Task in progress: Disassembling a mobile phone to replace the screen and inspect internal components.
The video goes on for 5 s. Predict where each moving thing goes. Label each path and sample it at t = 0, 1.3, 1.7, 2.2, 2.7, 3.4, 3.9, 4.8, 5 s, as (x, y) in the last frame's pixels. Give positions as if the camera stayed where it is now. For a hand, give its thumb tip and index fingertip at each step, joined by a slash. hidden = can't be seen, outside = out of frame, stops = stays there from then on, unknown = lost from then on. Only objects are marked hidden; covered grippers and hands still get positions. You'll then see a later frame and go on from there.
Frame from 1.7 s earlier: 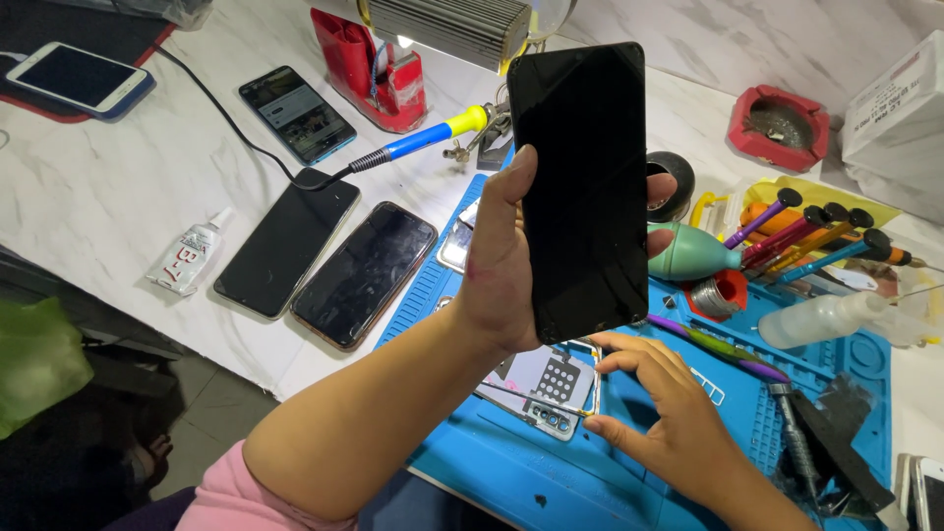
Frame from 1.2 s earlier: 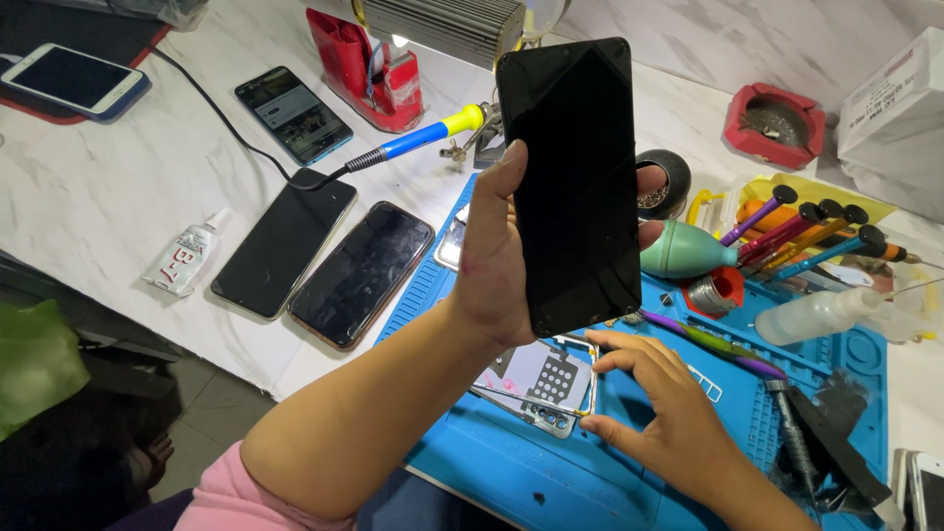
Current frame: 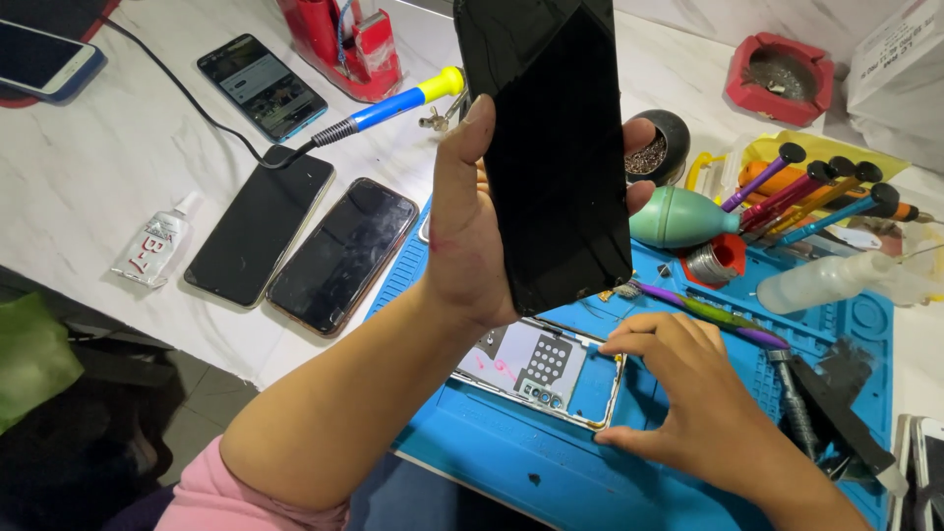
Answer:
black-screen phone body: (549, 140) (558, 150) (558, 153) (567, 151) (594, 155) (598, 157) (616, 161) (614, 156) (599, 154)
hollow metal phone frame: (528, 366) (519, 369) (493, 379) stops
black and silver screwdrivers: (797, 407) (797, 407) (797, 407) (797, 402) (919, 395) (882, 386) (906, 400) (878, 385) (872, 406)
black plastic strip: (841, 417) (841, 417) (841, 417) (813, 411) (822, 411) (831, 422) (829, 415) (812, 395) (812, 395)
left hand: (484, 103)/(611, 98) (496, 109)/(620, 105) (498, 115)/(615, 104) (518, 116)/(623, 112) (565, 130)/(635, 109) (587, 131)/(621, 108) (607, 137)/(641, 110) (601, 135)/(640, 105) (587, 130)/(623, 102)
right hand: (599, 445)/(601, 352) (551, 437)/(571, 334) (554, 445)/(560, 353) (772, 428)/(810, 374) (910, 416)/(926, 356) (867, 409)/(888, 360) (895, 396)/(933, 372) (868, 377)/(900, 343) (860, 376)/(866, 342)

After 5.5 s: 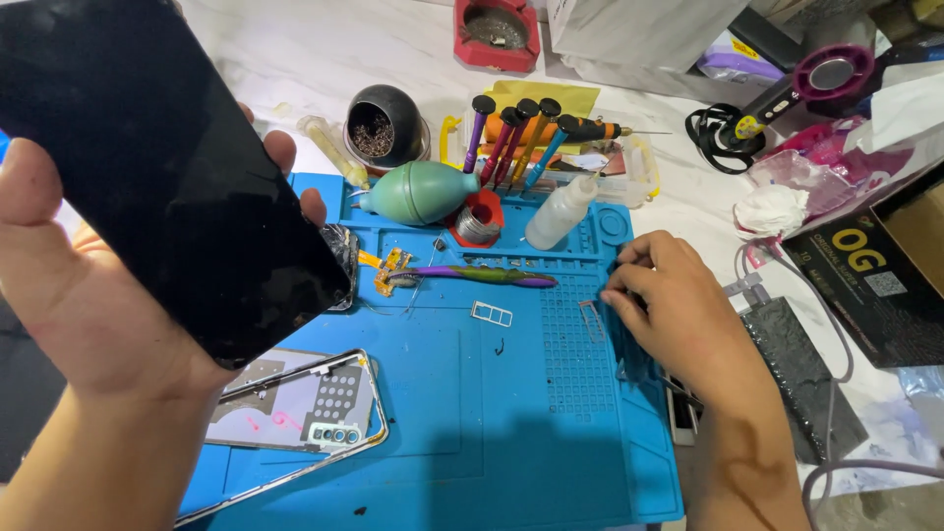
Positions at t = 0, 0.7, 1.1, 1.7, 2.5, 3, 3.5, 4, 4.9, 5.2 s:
black-screen phone body: (156, 170) (154, 171) (165, 177) (152, 184) (151, 188) (148, 189) (133, 196) (148, 193) (136, 189) (134, 191)
white and gold phone: (691, 399) (691, 399) (691, 399) (691, 399) (691, 399) (711, 364) (711, 372) (872, 375) (891, 391) (871, 363)
black plastic strip: (625, 339) (624, 360) (606, 370) (612, 348) stops
pale gold SIM tray: (593, 320) (591, 316) (634, 286) (718, 229) hidden hidden hidden hidden hidden hidden
left hand: (28, 158)/(207, 103) (26, 162)/(207, 108) (39, 162)/(207, 104) (17, 170)/(192, 106) (11, 167)/(196, 116) outside/(198, 115) outside/(179, 116) (9, 168)/(194, 120) outside/(186, 112) outside/(188, 118)
right hand: (610, 296)/(609, 291) (597, 313)/(599, 306) (597, 306)/(600, 304) (725, 238)/(743, 225) (751, 313)/(722, 314) (678, 391)/(736, 358) (694, 396)/(736, 354) (935, 414)/(858, 319) outside/(862, 328) outside/(866, 295)

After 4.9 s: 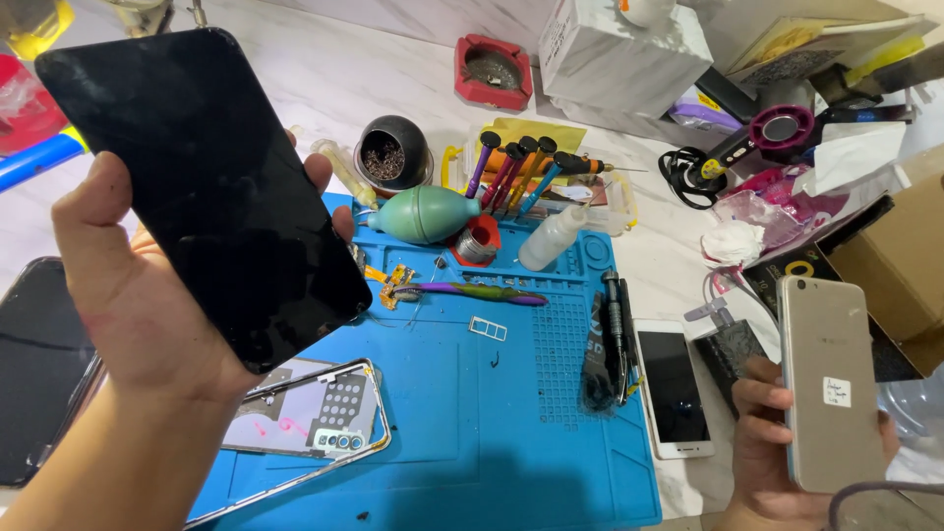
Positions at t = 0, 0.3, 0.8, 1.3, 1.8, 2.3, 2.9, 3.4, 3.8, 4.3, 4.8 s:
white and gold phone: (832, 383) (816, 359) (791, 223) (700, 388) (674, 360) (675, 390) (660, 330) stops
pale gold SIM tray: hidden hidden hidden (724, 415) (695, 384) hidden hidden (680, 353) stops
left hand: (105, 168)/(251, 131) (104, 167)/(253, 136) (100, 160)/(252, 130) (125, 170)/(271, 150) (109, 163)/(252, 131) (100, 157)/(253, 134) (87, 156)/(233, 130) (109, 154)/(251, 133) (107, 159)/(254, 134) (118, 164)/(264, 143) (123, 160)/(265, 144)
right hand: (885, 417)/(811, 342) (881, 390)/(813, 313) (786, 252)/(784, 240) (676, 417)/(725, 387) (651, 390)/(693, 354) (652, 428)/(697, 379) (646, 369)/(680, 327) (700, 382)/(699, 344) (627, 357)/(624, 327) (488, 343)/(490, 327) (499, 335)/(482, 332)

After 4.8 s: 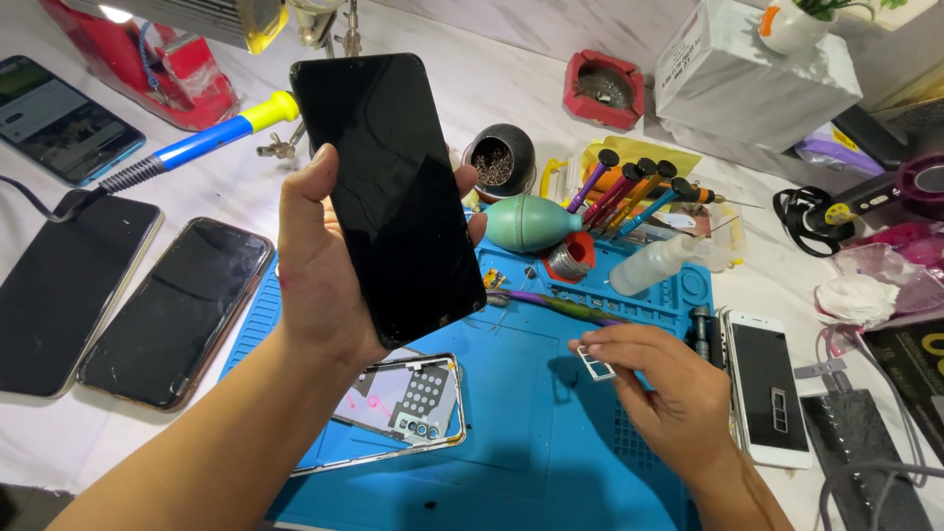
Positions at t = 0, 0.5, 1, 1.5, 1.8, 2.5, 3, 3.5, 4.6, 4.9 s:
black-screen phone body: (388, 196) (397, 198) (376, 183) (380, 182) (536, 280) (543, 352) (569, 350) (639, 351) (660, 316) (656, 320)
hollow metal phone frame: (376, 413) (376, 413) (376, 413) (376, 413) (376, 413) (376, 413) (376, 413) (376, 413) (382, 420) (397, 409)
white SIM tray: (594, 361) (599, 332) stops
left hand: (329, 151)/(433, 148) (337, 153)/(441, 146) (310, 144)/(422, 139) (321, 149)/(433, 142) (548, 337)/(555, 229) (529, 287)/(584, 306) (485, 278)/(586, 255) (513, 273)/(559, 228) (298, 373)/(312, 383) (307, 379)/(317, 384)
right hand: (603, 358)/(588, 352) (612, 344)/(597, 321) (578, 391)/(566, 387) (578, 384)/(568, 374) (590, 386)/(587, 356) (585, 401)/(599, 310) (608, 368)/(580, 309) (636, 337)/(614, 325) (685, 329)/(651, 338) (682, 329)/(661, 340)

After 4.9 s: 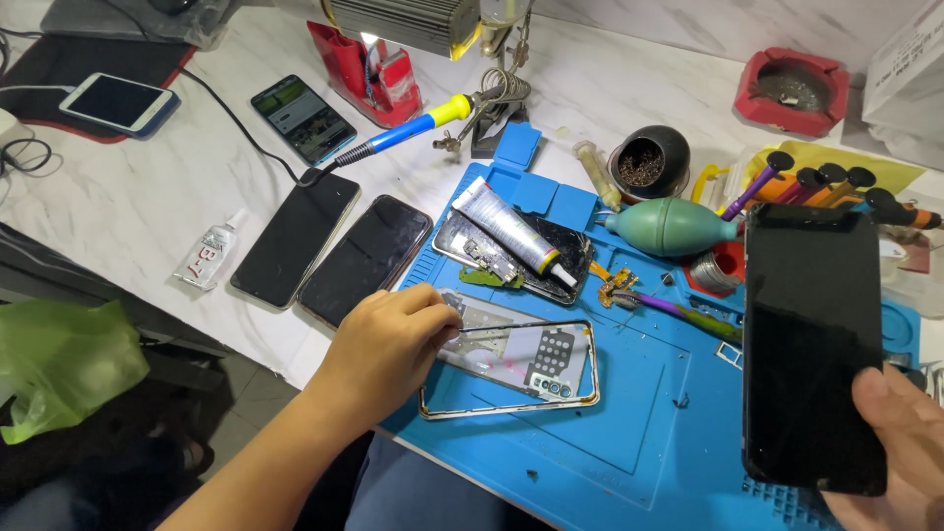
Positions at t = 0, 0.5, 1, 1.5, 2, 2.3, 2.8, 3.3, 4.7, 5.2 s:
black-screen phone body: (814, 348) (821, 349) (826, 349) (824, 351) (823, 348) (823, 349) (826, 350) (827, 352) (826, 345) (836, 348)
hollow metal phone frame: (509, 370) (503, 375) (511, 380) (508, 395) (518, 365) (517, 354) (524, 364) (529, 377) (503, 358) (511, 367)
left hand: (442, 326)/(449, 331) (449, 342)/(454, 335) (454, 351)/(460, 349) (451, 348)/(455, 350) (447, 327)/(447, 325) (441, 324)/(443, 320) (443, 333)/(445, 325) (444, 340)/(446, 334) (453, 306)/(471, 302) (467, 402)/(503, 319)
right hand: (849, 364)/(817, 374) (845, 371)/(822, 389) (847, 378)/(815, 376) (845, 376)/(797, 391) (843, 375)/(806, 371) (849, 370)/(800, 367) (853, 376)/(796, 367) (852, 380)/(811, 383) (845, 381)/(822, 406) (858, 378)/(831, 365)

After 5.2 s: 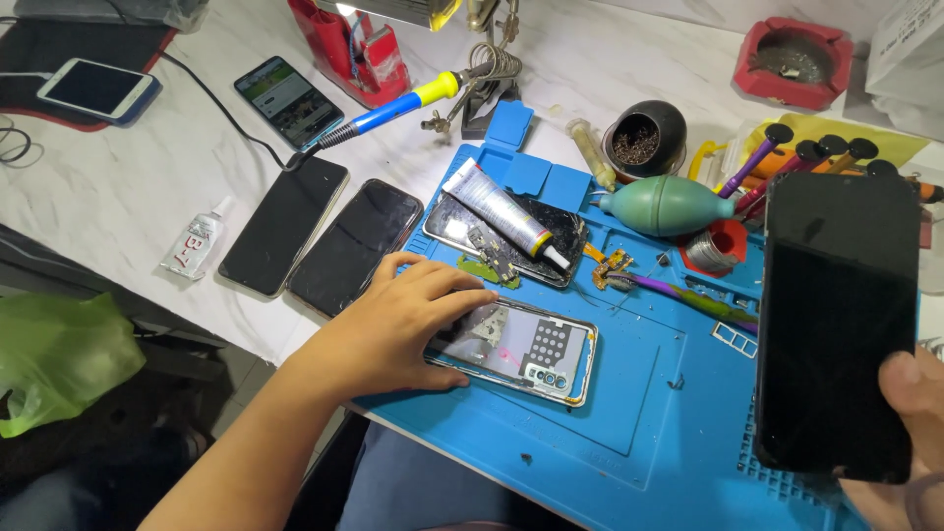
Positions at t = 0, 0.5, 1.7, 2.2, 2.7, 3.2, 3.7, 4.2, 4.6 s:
black-screen phone body: (838, 326) (838, 328) (860, 324) outside outside outside outside outside outside
hollow metal phone frame: (504, 351) (502, 352) (493, 254) (539, 215) (547, 346) (487, 337) (498, 319) stops
grey phone back cover: (506, 344) (502, 348) (491, 257) (539, 215) (552, 347) (491, 337) (525, 319) stops
left hand: (461, 388)/(497, 303) (459, 385)/(476, 311) (403, 313)/(424, 188) (380, 285)/(428, 117) (481, 378)/(500, 308) (436, 372)/(460, 314) (638, 415)/(665, 390) (915, 463)/outside (864, 434)/(845, 455)
right hand: (860, 356)/(832, 343) (861, 358)/(832, 340) (903, 352)/(853, 329) unknown

